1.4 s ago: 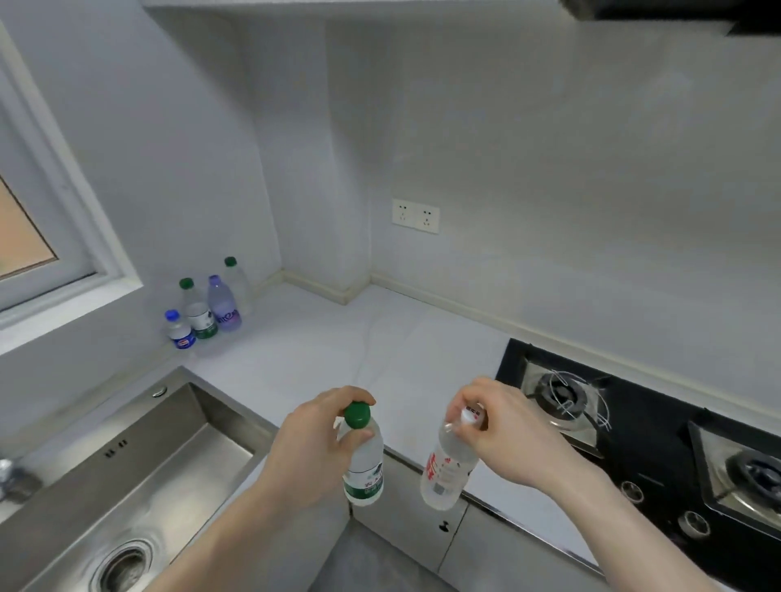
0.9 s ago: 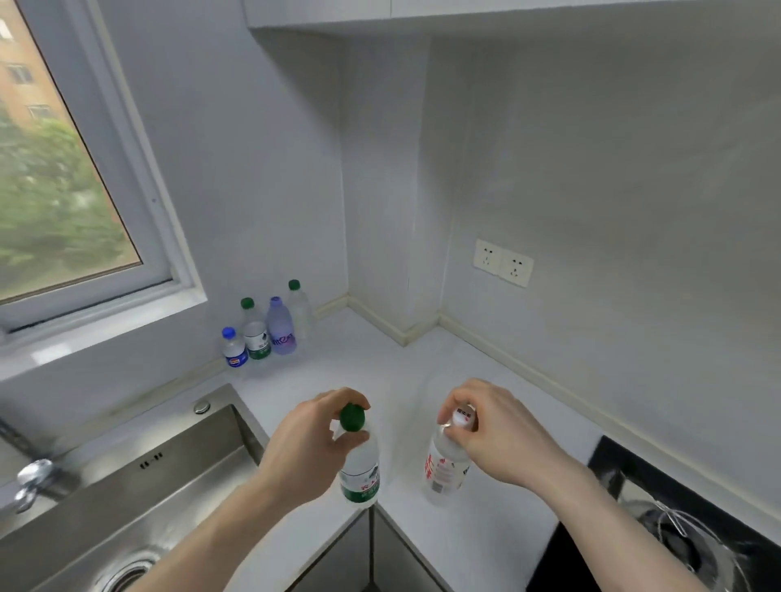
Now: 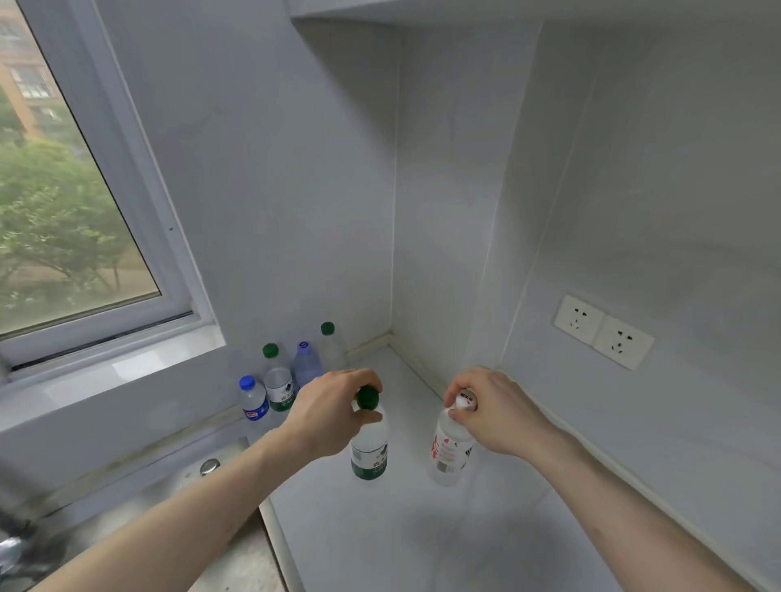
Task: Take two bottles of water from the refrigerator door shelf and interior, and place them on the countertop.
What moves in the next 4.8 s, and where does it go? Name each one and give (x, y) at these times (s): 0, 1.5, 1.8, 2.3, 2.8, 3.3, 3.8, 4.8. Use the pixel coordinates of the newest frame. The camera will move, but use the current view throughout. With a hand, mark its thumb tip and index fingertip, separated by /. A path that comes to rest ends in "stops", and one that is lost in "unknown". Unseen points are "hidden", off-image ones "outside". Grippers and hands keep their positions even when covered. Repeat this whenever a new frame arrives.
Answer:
green-capped water bottle with green and white label: (370, 439) (353, 343) (353, 341) (352, 338) (352, 338) (352, 338) hidden hidden
white-capped bottle with red and white label: (453, 441) (387, 335) (377, 329) (374, 324) (374, 326) (374, 326) hidden hidden
left hand: (382, 409)/(378, 385) (352, 318)/(354, 311) (355, 316)/(356, 307) (337, 318)/(347, 310) (322, 392)/(327, 375) (411, 496)/(426, 470) outside unknown
right hand: (453, 407)/(449, 407) (387, 312)/(379, 312) (382, 307)/(374, 306) (383, 327)/(371, 309) (373, 400)/(370, 371) (491, 529)/(498, 478) outside unknown

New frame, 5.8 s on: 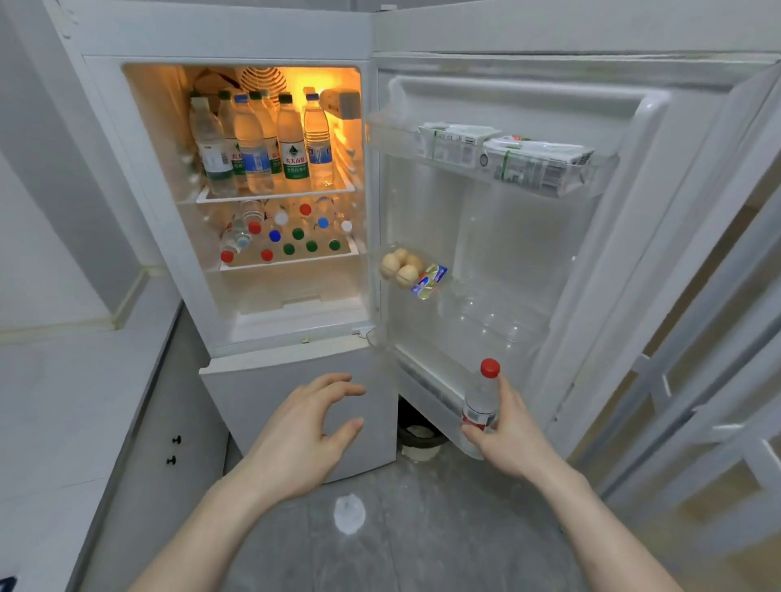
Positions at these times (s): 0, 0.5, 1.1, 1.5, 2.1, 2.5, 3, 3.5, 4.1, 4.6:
red-capped water bottle with red label: (482, 400) (469, 398) (376, 310) (307, 233) (286, 182) (291, 180) (279, 186) (191, 221) outside hidden
clear water bottle with pale blue cap: (212, 146) (212, 146) (212, 146) (212, 146) (211, 141) (212, 143) (210, 154) (122, 238) outside hidden
left hand: (360, 417)/(365, 387) (357, 391)/(360, 367) (295, 291)/(302, 275) (243, 208)/(244, 189) (233, 144)/(194, 128) (233, 145)/(198, 133) (229, 158)/(198, 128) (144, 236)/(99, 198) outside unknown
right hand: (459, 424)/(487, 374) (454, 397)/(470, 373) (361, 318)/(371, 290) (293, 235)/(307, 211) (269, 176)/(283, 156) (272, 170)/(289, 153) (260, 177)/(274, 157) (178, 224)/(181, 201) outside unknown

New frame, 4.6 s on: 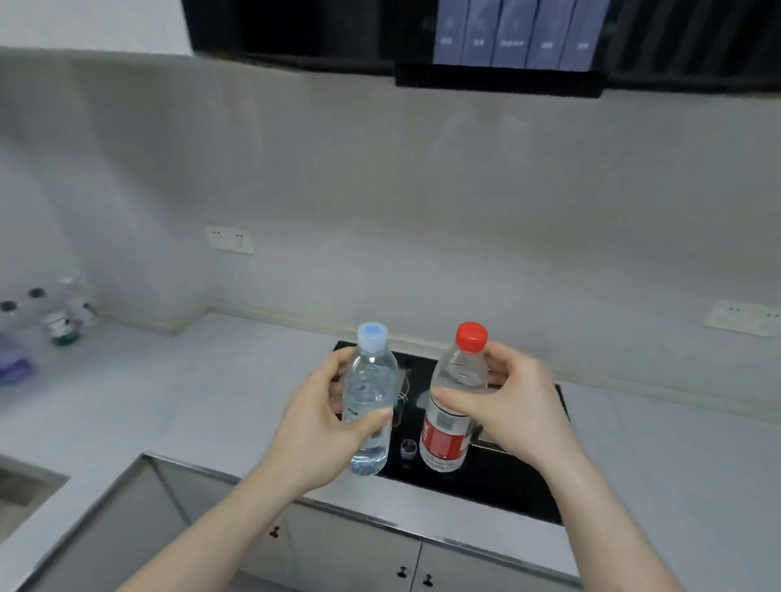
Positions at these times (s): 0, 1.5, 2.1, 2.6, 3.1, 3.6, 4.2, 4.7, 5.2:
red-capped water bottle with red label: (455, 399) (83, 315) (27, 337) (20, 345) outside outside stops
clear water bottle with pale blue cap: (370, 399) outside outside outside outside outside outside outside outside
left hand: (389, 413)/(369, 352) (11, 353)/outside outside outside outside outside outside outside (36, 366)/(52, 340)
right hand: (432, 399)/(451, 355) (62, 318)/(67, 298) (8, 338)/(15, 322) (3, 346)/(8, 331) outside outside outside (13, 341)/(1, 324) (92, 353)/(93, 328)

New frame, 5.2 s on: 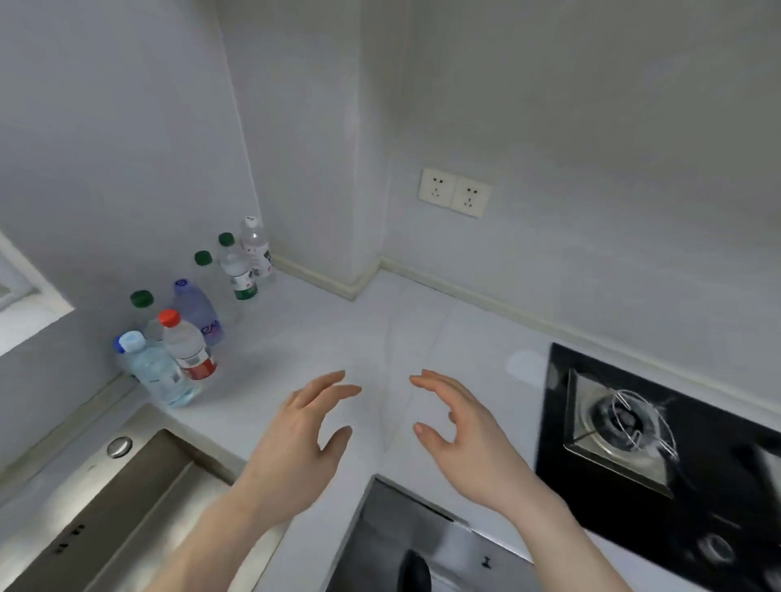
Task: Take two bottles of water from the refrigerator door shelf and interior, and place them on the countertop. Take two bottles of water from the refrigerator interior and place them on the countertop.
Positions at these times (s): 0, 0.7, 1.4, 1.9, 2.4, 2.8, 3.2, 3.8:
left hand: (345, 427)/(360, 388) (722, 544)/outside unknown
right hand: (420, 421)/(412, 376) outside unknown

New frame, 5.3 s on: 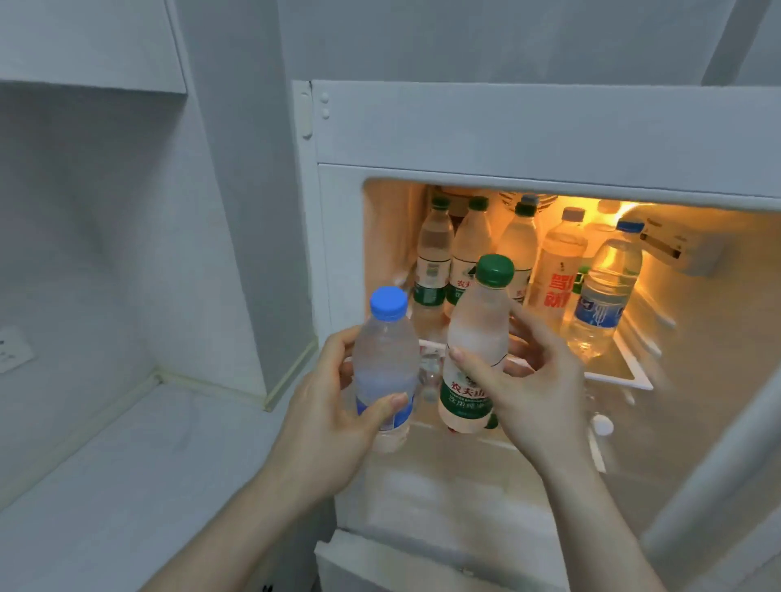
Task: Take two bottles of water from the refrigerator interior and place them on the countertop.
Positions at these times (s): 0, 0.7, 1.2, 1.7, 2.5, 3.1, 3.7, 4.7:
blue-capped water bottle with blue label: (386, 370) outside hidden hidden hidden hidden hidden hidden
green-capped water bottle with green and white label: (476, 345) outside hidden hidden hidden hidden hidden hidden
left hand: (400, 397)/(383, 336) outside unknown
right hand: (457, 354)/(501, 293) outside unknown

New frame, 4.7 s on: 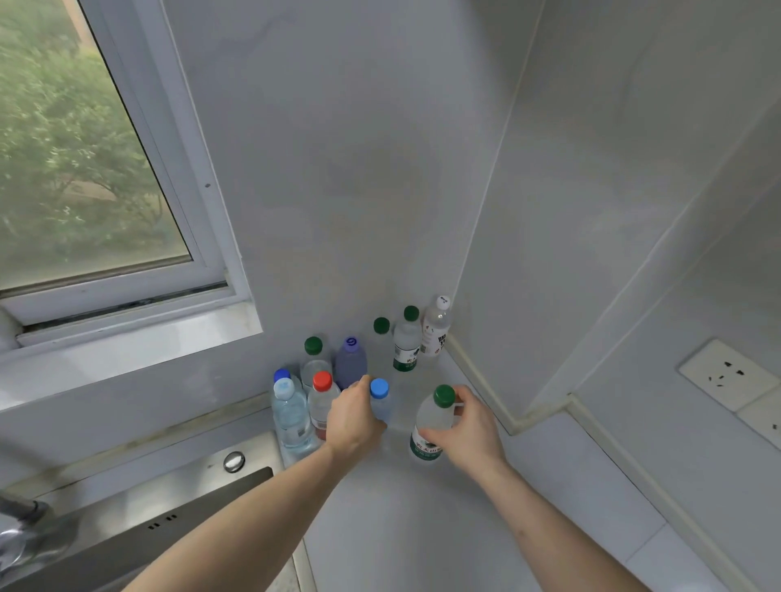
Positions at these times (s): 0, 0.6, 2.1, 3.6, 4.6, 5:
blue-capped water bottle with blue label: (379, 409) (368, 385) (346, 390) hidden hidden hidden
green-capped water bottle with green and white label: (433, 424) (405, 393) (375, 384) hidden hidden hidden
left hand: (384, 423)/(376, 391) (368, 381)/(367, 356) (347, 444)/(360, 415) unknown
right hand: (422, 436)/(439, 406) (397, 406)/(409, 377) (422, 464)/(425, 413) unknown

